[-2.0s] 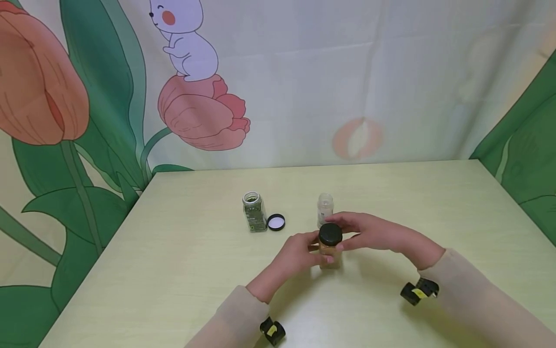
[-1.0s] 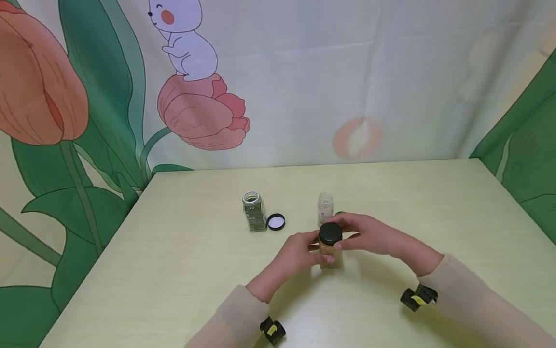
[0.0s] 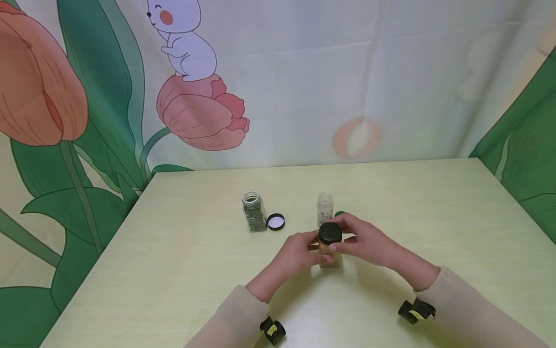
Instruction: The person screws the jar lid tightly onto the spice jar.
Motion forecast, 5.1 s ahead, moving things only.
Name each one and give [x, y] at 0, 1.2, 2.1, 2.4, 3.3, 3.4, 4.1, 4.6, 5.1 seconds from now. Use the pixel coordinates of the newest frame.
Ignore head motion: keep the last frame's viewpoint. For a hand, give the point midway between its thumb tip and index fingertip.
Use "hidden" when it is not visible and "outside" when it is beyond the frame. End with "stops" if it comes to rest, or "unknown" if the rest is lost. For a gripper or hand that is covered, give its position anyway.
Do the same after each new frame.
right hand: [315, 229] [317, 227] [317, 230] [317, 229] [317, 228] [318, 228] [333, 239] [336, 244] [336, 245]

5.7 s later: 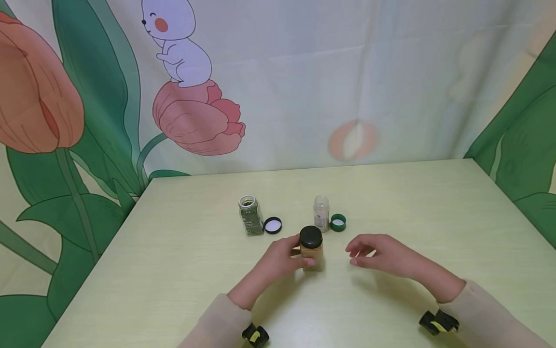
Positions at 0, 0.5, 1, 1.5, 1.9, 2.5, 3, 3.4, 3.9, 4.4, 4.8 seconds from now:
jar of orange-brown spice: [312, 254] [301, 254] [290, 253] [279, 253] [269, 251] [251, 250] [234, 246] [229, 243] [220, 239] [206, 234] [198, 229]
black screw lid: [310, 236] [299, 236] [287, 235] [276, 235] [264, 234] [245, 232] [227, 228] [221, 227] [211, 223] [198, 218] [188, 214]
left hand: [304, 241] [295, 243] [284, 242] [273, 242] [263, 242] [248, 240] [233, 236] [229, 234] [219, 231] [208, 225] [199, 221]

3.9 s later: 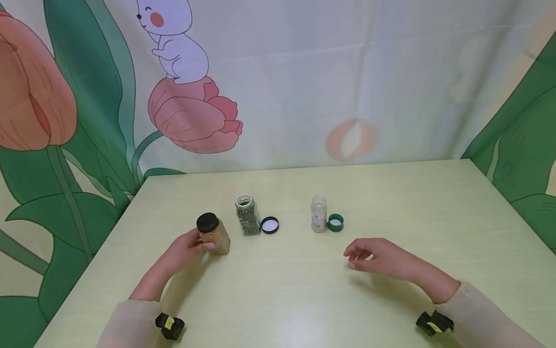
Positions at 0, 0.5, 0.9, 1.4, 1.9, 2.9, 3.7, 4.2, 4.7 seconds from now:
jar of orange-brown spice: [216, 239] [203, 233] [194, 228] [184, 224] [181, 222] [175, 223] stops
black screw lid: [207, 222] [194, 217] [184, 213] [175, 208] [171, 207] [165, 208] stops
left hand: [215, 231] [204, 224] [195, 220] [186, 216] [183, 215] [177, 216] [176, 214] [204, 219] [233, 229]
right hand: [332, 253] [332, 253] [332, 252] [335, 251] [336, 251] [336, 252] [338, 241] [340, 236] [342, 235]

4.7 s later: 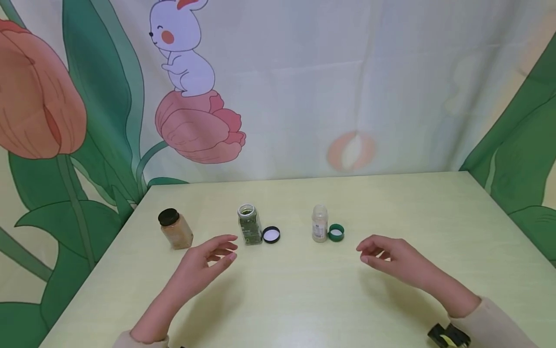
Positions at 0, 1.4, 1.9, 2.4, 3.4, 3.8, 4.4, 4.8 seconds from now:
left hand: [235, 238] [298, 220] [305, 210] [311, 208] [313, 212] [314, 214] stops
right hand: [343, 246] [333, 226] [328, 220] [325, 222] [324, 227] stops

